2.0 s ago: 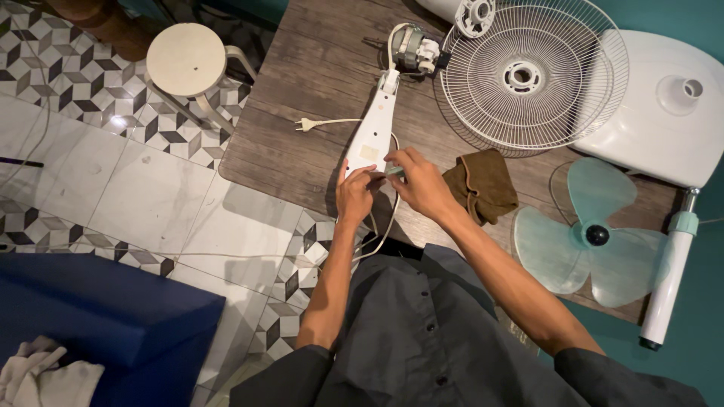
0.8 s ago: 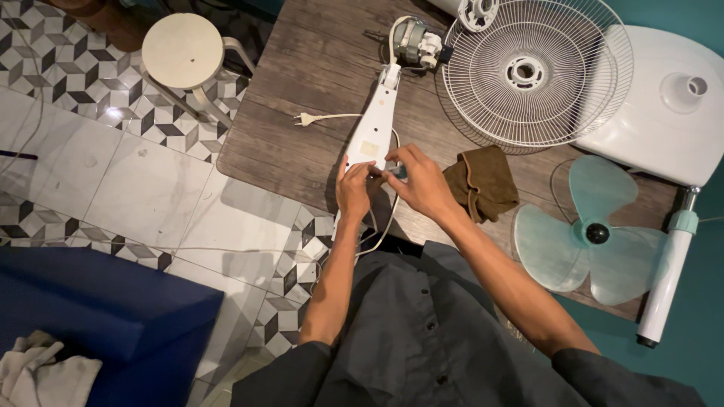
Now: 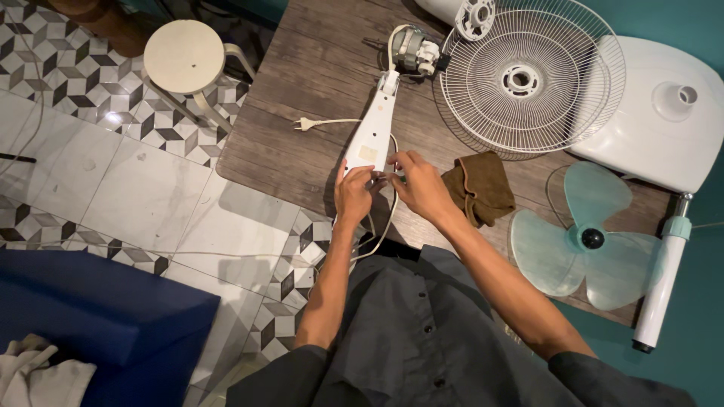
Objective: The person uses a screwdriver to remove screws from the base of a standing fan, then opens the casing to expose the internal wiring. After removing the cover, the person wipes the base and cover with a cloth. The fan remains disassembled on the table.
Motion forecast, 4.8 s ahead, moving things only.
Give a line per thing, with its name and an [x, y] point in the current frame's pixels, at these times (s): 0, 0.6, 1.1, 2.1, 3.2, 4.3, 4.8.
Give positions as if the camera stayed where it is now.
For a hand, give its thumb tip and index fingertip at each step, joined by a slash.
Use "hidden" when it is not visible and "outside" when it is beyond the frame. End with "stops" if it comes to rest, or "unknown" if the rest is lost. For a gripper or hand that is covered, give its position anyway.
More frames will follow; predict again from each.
green-handled screwdriver: [395, 173] [396, 173] [397, 176] [400, 174] [410, 170] [454, 165] [441, 168]
left hand: [385, 181]/[379, 175] [379, 182]/[380, 173] [382, 181]/[377, 175] [382, 181]/[375, 177] [377, 184]/[378, 177] [379, 188]/[377, 158] [380, 183]/[350, 152]
right hand: [389, 177]/[390, 161] [393, 178]/[392, 159] [391, 179]/[391, 160] [393, 174]/[400, 154] [405, 172]/[409, 151] [461, 163]/[469, 148] [451, 170]/[455, 160]

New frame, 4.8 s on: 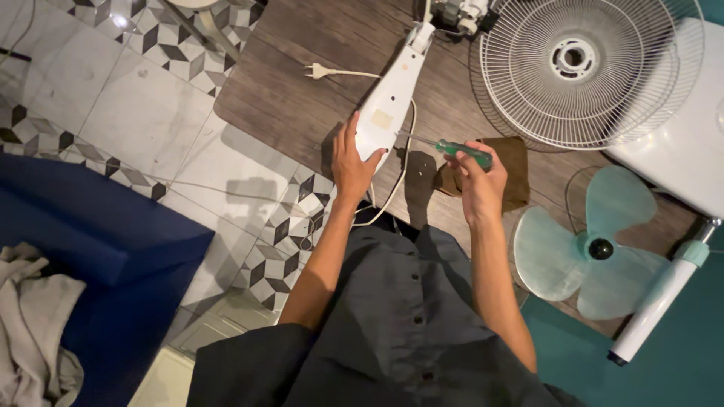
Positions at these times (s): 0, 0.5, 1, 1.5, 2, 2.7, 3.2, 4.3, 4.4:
green-handled screwdriver: [450, 149] [416, 136] [402, 124] [397, 123] [389, 125] [384, 126] [378, 129] [363, 129] [364, 126]
left hand: [382, 153]/[355, 113] [371, 142]/[349, 114] [372, 143]/[349, 112] [374, 145]/[351, 115] [375, 144]/[352, 114] [374, 143]/[351, 114] [375, 139]/[353, 115] [358, 136]/[357, 127] [357, 137]/[358, 126]
right hand: [461, 154]/[468, 143] [419, 137]/[425, 127] [403, 130]/[410, 116] [397, 132]/[404, 116] [386, 132]/[392, 116] [377, 132]/[388, 119] [373, 136]/[382, 121] [358, 138]/[356, 119] [352, 134]/[359, 118]

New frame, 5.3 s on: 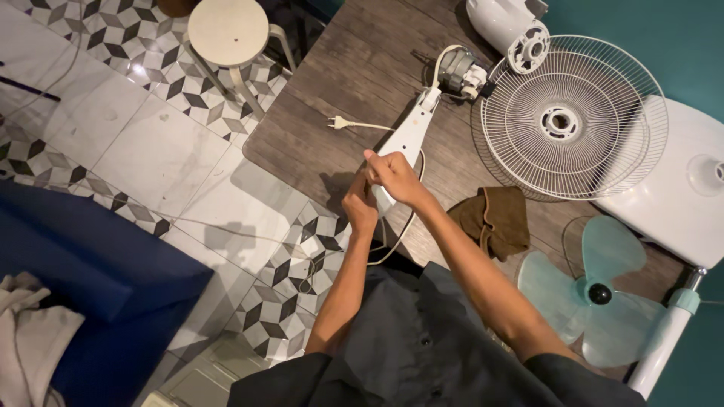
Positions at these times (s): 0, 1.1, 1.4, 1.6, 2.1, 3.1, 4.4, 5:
green-handled screwdriver: [372, 165] [376, 165] [375, 171] [376, 170] [371, 170] [376, 172] [381, 164] [388, 164]
left hand: [367, 183]/[367, 167] [368, 177]/[367, 167] [373, 174]/[367, 164] stops
right hand: [367, 152]/[384, 182] [370, 173]/[379, 154] [384, 176]/[374, 162] [378, 175]/[379, 159] [379, 179]/[372, 158] [383, 169]/[392, 157] [388, 171]/[377, 153] [386, 170]/[383, 149]

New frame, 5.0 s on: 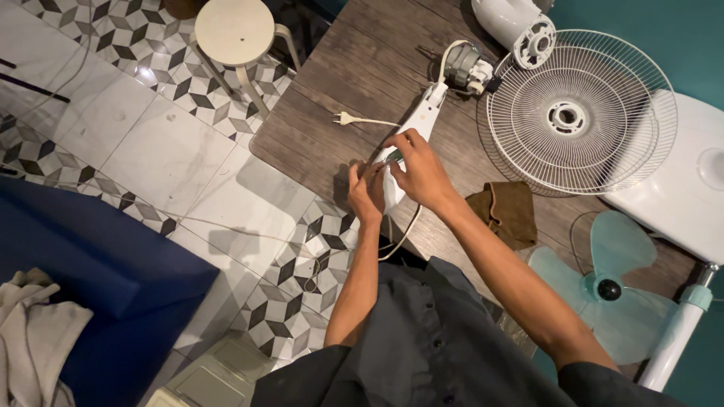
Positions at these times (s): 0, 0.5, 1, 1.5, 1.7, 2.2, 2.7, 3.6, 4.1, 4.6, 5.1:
green-handled screwdriver: [393, 158] [392, 157] [393, 158] [388, 166] [390, 160] [392, 158] [395, 155] [438, 153] [453, 198] [433, 219] [420, 228]
right hand: [391, 165]/[388, 144] [391, 165]/[392, 140] [391, 167]/[390, 145] [377, 171]/[382, 158] [382, 162]/[385, 151] [387, 162]/[388, 150] [391, 155]/[394, 144] [438, 148]/[443, 138] [463, 189]/[469, 185] [441, 217]/[445, 211] [419, 230]/[425, 222]

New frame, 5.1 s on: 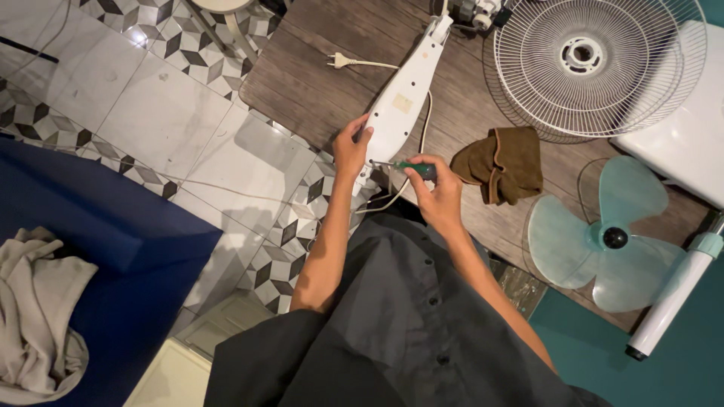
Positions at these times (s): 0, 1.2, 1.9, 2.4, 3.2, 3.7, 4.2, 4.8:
green-handled screwdriver: [409, 167] [396, 160] [380, 156] [378, 162] [379, 157] [376, 158] stops
left hand: [371, 129]/[366, 114] [355, 160]/[353, 144] [370, 162]/[371, 153] [366, 161]/[369, 154] [366, 158]/[367, 152] [368, 164]/[368, 159] [366, 159]/[367, 154] [372, 159]/[365, 154]
right hand: [408, 170]/[415, 161] [389, 160]/[396, 153] [374, 161]/[381, 149] [366, 163]/[378, 158] [375, 165]/[379, 141] [378, 146]/[383, 174] [372, 151]/[390, 155] [373, 164]/[379, 145]

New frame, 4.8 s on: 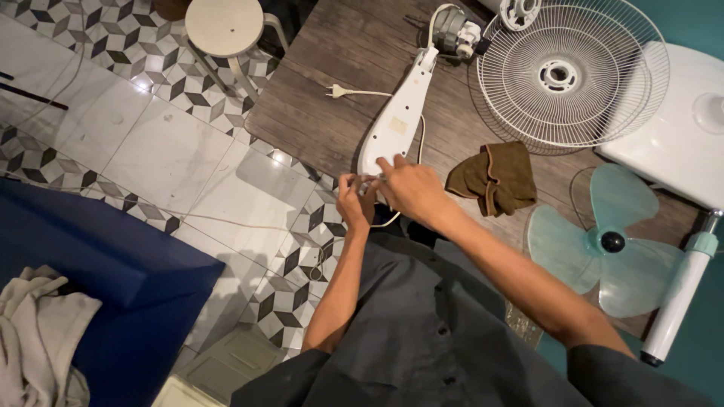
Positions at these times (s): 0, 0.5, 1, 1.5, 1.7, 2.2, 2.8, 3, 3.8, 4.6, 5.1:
green-handled screwdriver: [379, 180] [386, 177] [391, 182] [398, 179] stops
right hand: [381, 184]/[385, 167] [393, 182]/[394, 177] [381, 188]/[389, 170] [389, 183]/[398, 172] [388, 175]/[404, 163] [388, 181]/[394, 160] [391, 176]/[400, 161] [387, 170]/[399, 162] [393, 172]/[400, 159] [392, 182]/[396, 160] [391, 182]/[398, 160]

